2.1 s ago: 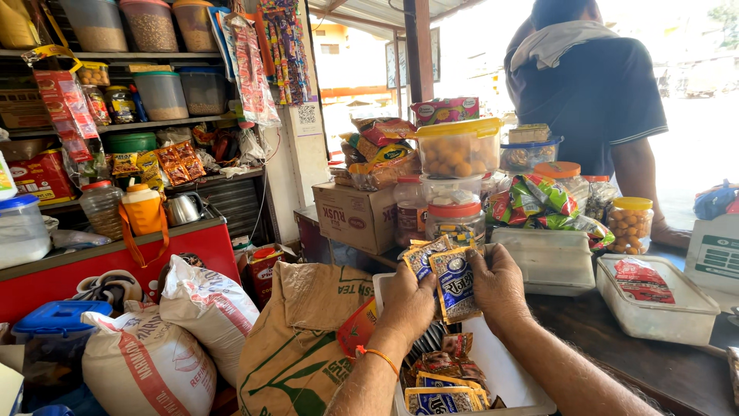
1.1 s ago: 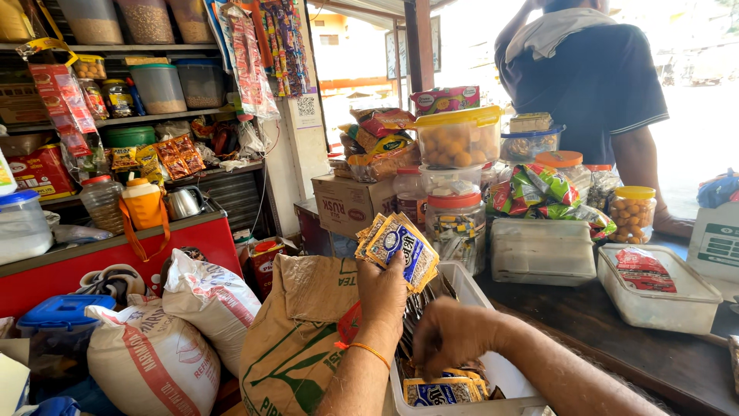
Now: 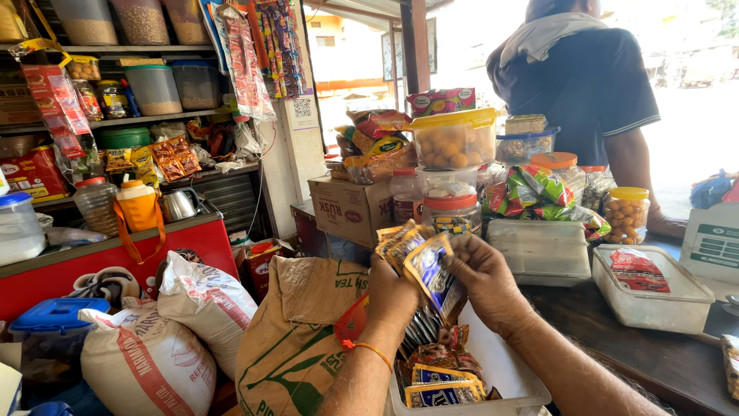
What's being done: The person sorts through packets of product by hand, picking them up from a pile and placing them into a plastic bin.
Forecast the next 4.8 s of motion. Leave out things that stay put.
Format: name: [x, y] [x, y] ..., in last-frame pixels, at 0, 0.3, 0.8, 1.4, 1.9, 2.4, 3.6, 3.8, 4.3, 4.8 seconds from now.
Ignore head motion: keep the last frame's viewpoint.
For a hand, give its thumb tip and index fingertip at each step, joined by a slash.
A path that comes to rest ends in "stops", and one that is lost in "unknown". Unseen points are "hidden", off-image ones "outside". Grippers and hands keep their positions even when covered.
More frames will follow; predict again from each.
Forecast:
stack of blue and gold sachets: [404, 248] [429, 265] [428, 259] [406, 256] [411, 258] [397, 250] [424, 271] [423, 272] [411, 264] [417, 262]
blue and gold sachet: [436, 275] [446, 262] [435, 259] [412, 257] [417, 259] [401, 250] hidden hidden hidden hidden
small bunch of blue and gold sachets: [443, 389] [443, 389] [443, 389] [443, 389] [435, 393] [444, 334] hidden hidden hidden hidden
left hand: [424, 256]/[409, 236] [431, 264]/[421, 253] [444, 278]/[421, 251] [418, 270]/[396, 247] [420, 271]/[398, 250] [409, 263]/[394, 240] [448, 257]/[435, 254] [438, 252]/[433, 245] [417, 245]/[411, 236] [408, 238]/[370, 256]
right hand: [445, 259]/[444, 255] [458, 245]/[462, 239] [452, 252]/[464, 241] [431, 385]/[424, 368] [444, 405]/[438, 396] [432, 306]/[423, 309] [441, 255]/[455, 234] [437, 251]/[456, 224] [417, 281]/[424, 267] [419, 284]/[437, 258]

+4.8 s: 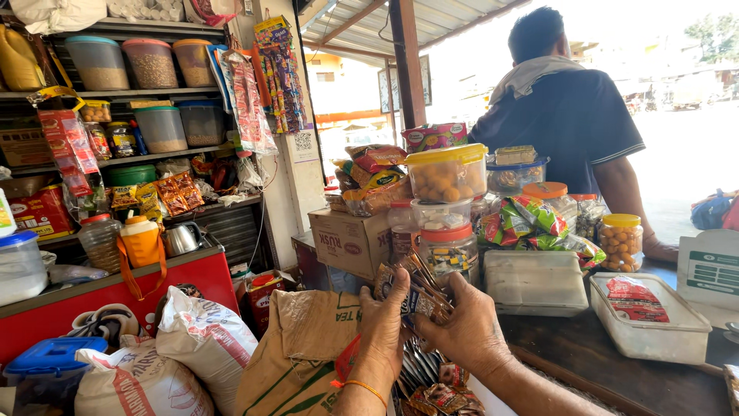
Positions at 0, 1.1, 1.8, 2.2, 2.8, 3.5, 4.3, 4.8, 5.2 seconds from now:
left hand: [403, 272]/[369, 288] [430, 301]/[421, 278] [437, 304]/[419, 277] [372, 267]/[416, 265] [358, 269]/[409, 267] [363, 265]/[394, 274] [357, 269]/[393, 276] stops
right hand: [415, 318]/[432, 291] [402, 372]/[416, 270] [420, 336]/[412, 275] [424, 328]/[422, 271] [399, 349]/[413, 272] [454, 278]/[438, 268] [447, 370]/[453, 366] [451, 383]/[450, 378] [440, 327]/[436, 322]

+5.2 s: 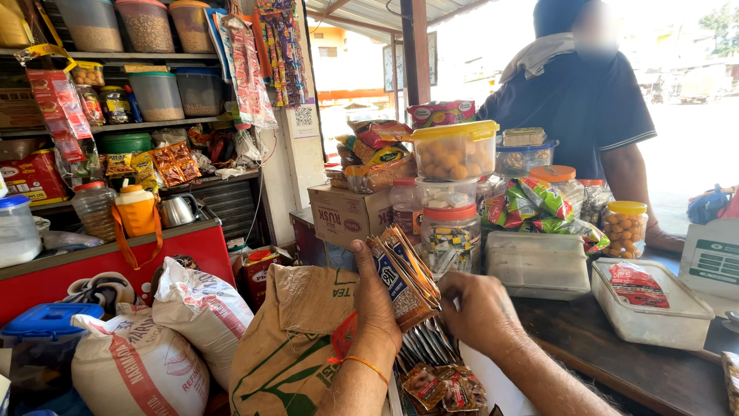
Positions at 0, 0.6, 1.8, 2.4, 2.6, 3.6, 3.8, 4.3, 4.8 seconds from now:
stack of blue and gold sachets: [404, 278] [408, 280] [414, 282] [410, 274] [417, 272] [453, 268] [453, 278] [450, 281] [445, 276]
left hand: [354, 245]/[391, 251] [358, 245]/[396, 252] [368, 242]/[410, 251] [354, 249]/[401, 247] [364, 248]/[407, 246] [444, 357]/[442, 336] [444, 359]/[441, 336] [440, 344]/[439, 335] [439, 328]/[443, 326]
right hand: [439, 306]/[436, 300] [448, 313]/[454, 301] [438, 347]/[438, 309] [403, 323]/[422, 250] [414, 301]/[424, 249] [454, 278]/[469, 262] [449, 291]/[475, 256] [449, 298]/[474, 240] [443, 292]/[468, 238]

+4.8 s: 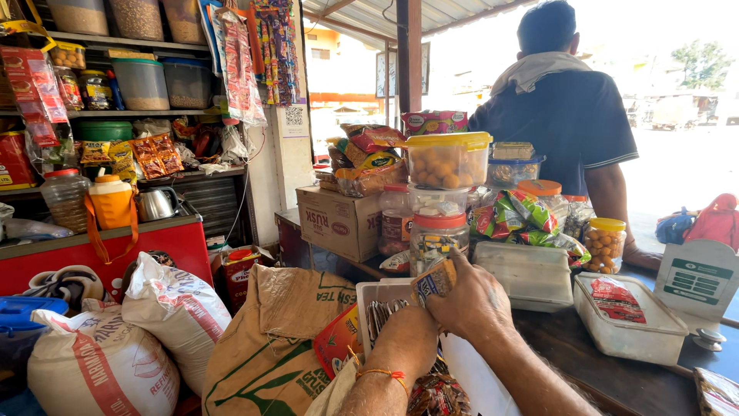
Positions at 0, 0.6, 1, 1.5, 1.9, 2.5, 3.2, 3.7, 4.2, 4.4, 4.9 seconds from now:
stack of blue and gold sachets: [436, 283] [424, 289] [418, 292] [422, 297] [425, 301] [429, 311] [431, 308] [421, 304] [414, 311] stops
left hand: [427, 335]/[431, 334] [422, 352]/[423, 335] [424, 362]/[427, 348] [440, 349]/[429, 335] [405, 312]/[381, 290] [403, 327]/[381, 304] [444, 323]/[387, 284] [432, 324]/[375, 285] [429, 334]/[367, 288] [429, 334]/[371, 287] [426, 336]/[381, 291]
right hand: [434, 300]/[460, 247] [423, 305]/[441, 261] [413, 303]/[430, 259] [416, 297]/[434, 267] [406, 312]/[430, 275] [416, 332]/[430, 282] [427, 296]/[440, 299] [409, 303]/[444, 290] [406, 316]/[445, 293] [405, 313]/[447, 290] [423, 305]/[450, 288]

